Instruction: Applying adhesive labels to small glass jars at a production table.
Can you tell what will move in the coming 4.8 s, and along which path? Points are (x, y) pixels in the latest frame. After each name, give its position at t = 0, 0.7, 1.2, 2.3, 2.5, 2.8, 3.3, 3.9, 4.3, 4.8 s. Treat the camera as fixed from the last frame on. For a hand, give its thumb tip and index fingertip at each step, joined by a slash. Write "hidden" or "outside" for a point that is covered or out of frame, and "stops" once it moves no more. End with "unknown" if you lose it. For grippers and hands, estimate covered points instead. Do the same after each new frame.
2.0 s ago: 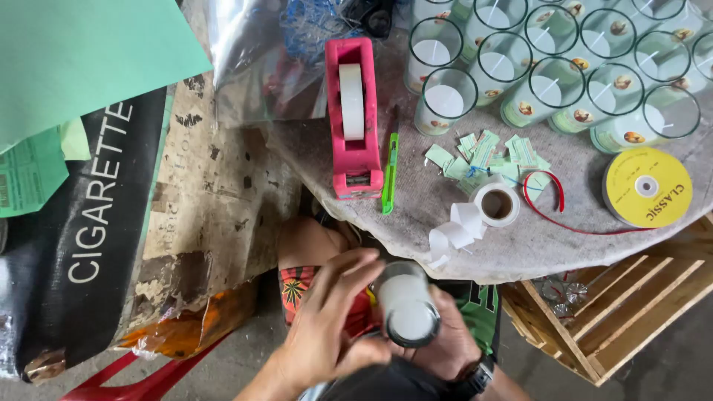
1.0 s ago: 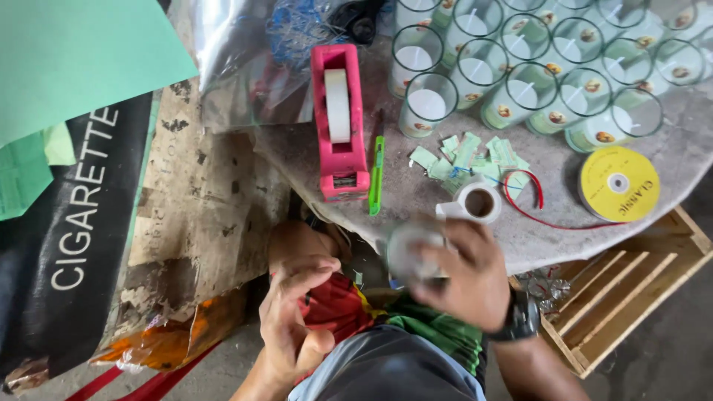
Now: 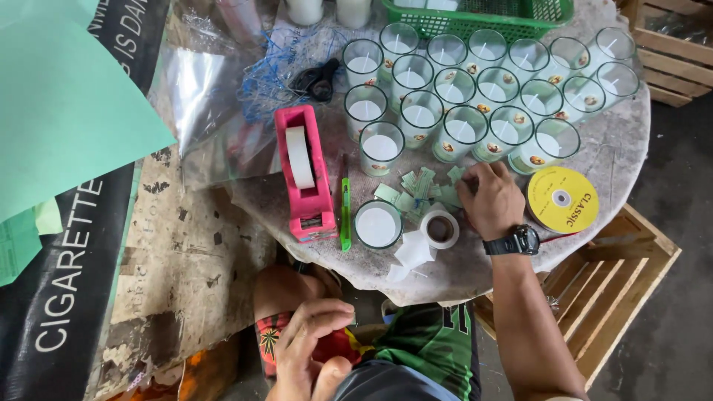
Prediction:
small glass candle jar: (377, 225) (377, 225) (377, 225) (377, 225) (395, 261) (400, 260) (398, 261) (390, 263) (389, 264) (369, 273)
small green paper label: hidden (491, 178) (497, 178) (350, 286) (373, 282) (393, 273) (392, 282) (390, 280) (390, 281) (368, 293)
left hand: (338, 365)/(350, 316) (359, 344)/(365, 307) (352, 341)/(358, 305) (338, 291)/(343, 283) (360, 286)/(353, 283) (379, 278)/(378, 270) (378, 284)/(370, 257) (386, 285)/(365, 254) (385, 285)/(363, 254) (287, 233)/(272, 222)
right hand: (459, 184)/(469, 180) (485, 179)/(484, 170) (491, 175)/(493, 173) (371, 259)/(391, 201) (416, 272)/(393, 232) (438, 249)/(391, 221) (400, 288)/(401, 217) (394, 296)/(395, 219) (392, 293)/(395, 218) (370, 304)/(376, 225)

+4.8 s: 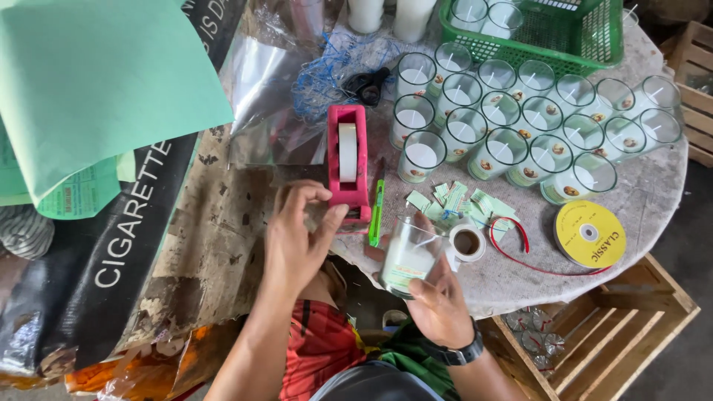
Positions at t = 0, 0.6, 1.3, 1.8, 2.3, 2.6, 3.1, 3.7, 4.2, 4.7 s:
small glass candle jar: (410, 257) (399, 238) (409, 244) (425, 262) (429, 262) (422, 266) (422, 264) (439, 270) (436, 262) (402, 249)
small green paper label: (405, 276) (389, 253) (404, 259) (422, 285) (425, 285) (421, 288) (423, 286) (447, 293) (436, 283) (398, 266)
left hand: (338, 209)/(322, 199) (351, 215)/(344, 222) (322, 252)/(328, 258) (408, 291)/(394, 287) (413, 280)/(385, 276) (411, 283)/(382, 276) (411, 280)/(383, 273) (403, 269)/(374, 252) (357, 278)/(347, 234) (347, 199)/(341, 205)
right hand: (411, 284)/(419, 217) (394, 259)/(404, 207) (405, 270)/(411, 211) (428, 293)/(427, 219) (428, 292)/(429, 218) (425, 298)/(422, 224) (428, 292)/(422, 222) (460, 298)/(421, 231) (444, 293)/(435, 218) (404, 272)/(408, 207)

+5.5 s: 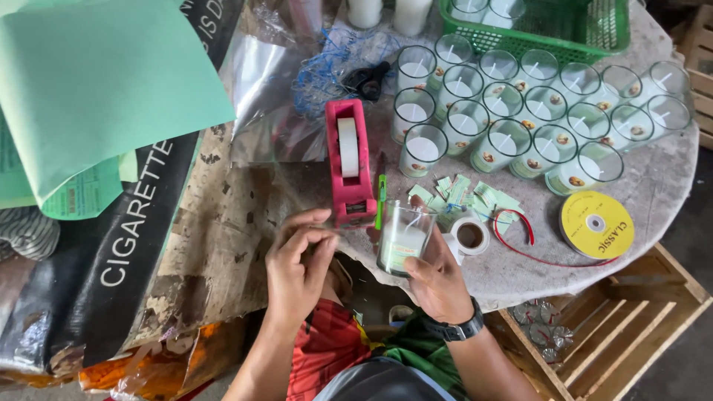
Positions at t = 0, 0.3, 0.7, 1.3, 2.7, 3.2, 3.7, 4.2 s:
small glass candle jar: (404, 239) (413, 259) (428, 283) (425, 282) (428, 280) (437, 241) (431, 229) (426, 219)
small green paper label: (402, 256) (414, 278) (428, 290) (426, 291) (437, 303) hidden hidden hidden
white roll of stickers: (469, 235) (469, 235) (469, 235) (469, 235) (469, 235) (469, 235) (503, 246) (501, 253)
left hand: (330, 237)/(333, 239) (394, 257)/(397, 262) (441, 270)/(442, 275) (437, 276)/(433, 271) (424, 308)/(424, 240) (428, 240)/(452, 228) (477, 255)/(476, 223) (502, 271)/(482, 252)
right hand: (408, 265)/(416, 199) (432, 274)/(420, 223) (444, 271)/(428, 230) (434, 274)/(421, 230) (453, 264)/(425, 247) (489, 263)/(487, 232) (511, 272)/(502, 266) (493, 279)/(497, 276)

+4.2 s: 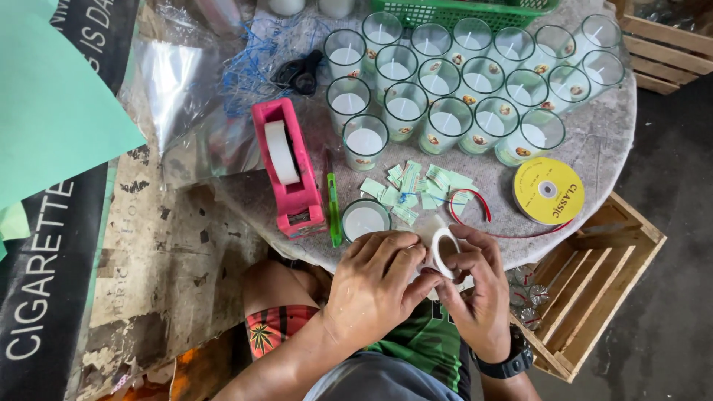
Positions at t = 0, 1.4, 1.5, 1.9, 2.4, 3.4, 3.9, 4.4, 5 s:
small glass candle jar: (365, 222) (365, 222) (365, 222) (365, 222) (363, 225) (390, 251) (389, 248) (391, 252) (595, 189)
small green paper label: hidden hidden hidden hidden hidden (392, 275) (389, 280) (389, 284) (570, 200)
white roll of stickers: (441, 252) (438, 233) stops
small oval picture sticker: hidden (411, 322) (405, 302) (394, 276) (326, 277) (389, 254) (389, 254) (395, 263) hidden
left hand: (442, 273)/(420, 255) (415, 340)/(398, 279) (392, 307)/(371, 266) (382, 275)/(377, 277) (317, 279)/(314, 283) (384, 254)/(370, 264) (381, 255)/(368, 265) (390, 258)/(358, 260) (354, 282)/(340, 291)
right hand: (441, 276)/(446, 271) (416, 315)/(409, 324) (418, 295)/(408, 301) (411, 285)/(395, 276) (358, 255)/(372, 198) (420, 237)/(395, 204) (395, 256)/(397, 203) (402, 268)/(403, 205) (580, 195)/(647, 157)

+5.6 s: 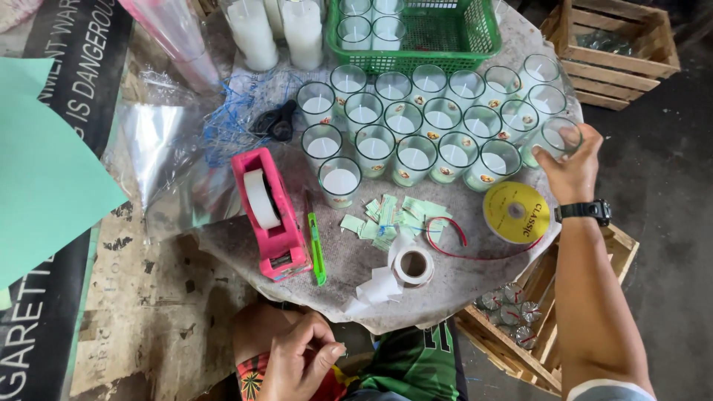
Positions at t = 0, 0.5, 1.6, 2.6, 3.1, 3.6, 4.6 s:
small glass candle jar: (388, 33) (388, 33) (436, 119) (346, 264) (350, 264) (350, 264) (356, 272)
left hand: (340, 343)/(329, 348) (309, 333)/(305, 339) (287, 331)/(282, 334) (321, 382)/(319, 376) (372, 380)/(368, 373) (342, 348)/(329, 334) (294, 327)/(303, 324)
right hand: (535, 148)/(575, 128) (471, 67)/(477, 45) (439, 155)/(453, 153) (360, 286)/(358, 274) (408, 215)/(422, 204) (396, 286)/(398, 290) (352, 298)/(371, 237)

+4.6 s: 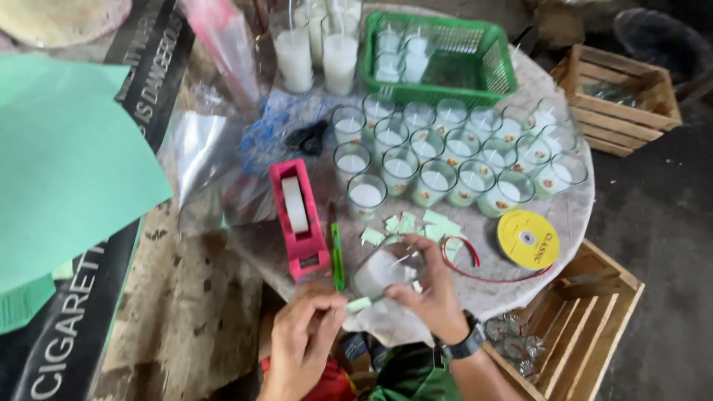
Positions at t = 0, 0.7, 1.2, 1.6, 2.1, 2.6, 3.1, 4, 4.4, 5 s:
small glass candle jar: (387, 271) (399, 282) (403, 283) (397, 292) (399, 294) (397, 293) (372, 298) (352, 283) (360, 293) (373, 307)
small green paper label: (359, 304) (394, 301) (372, 292) (386, 302) (383, 301) (394, 316) (369, 323) (347, 301) (355, 317) (377, 332)
left hand: (338, 307)/(346, 305) (385, 297)/(377, 300) (363, 298)/(359, 291) (382, 311)/(382, 292) (373, 301)/(369, 297) (389, 317)/(373, 288) (290, 274)/(275, 267) (296, 292)/(292, 291) (321, 338)/(315, 339) (368, 334)/(340, 324)
right hand: (386, 291)/(404, 238) (426, 281)/(388, 259) (416, 301)/(412, 246) (393, 314)/(407, 254) (423, 303)/(406, 255) (395, 326)/(408, 257) (373, 323)/(380, 257) (350, 310)/(353, 254) (358, 321)/(367, 251) (381, 336)/(370, 265)

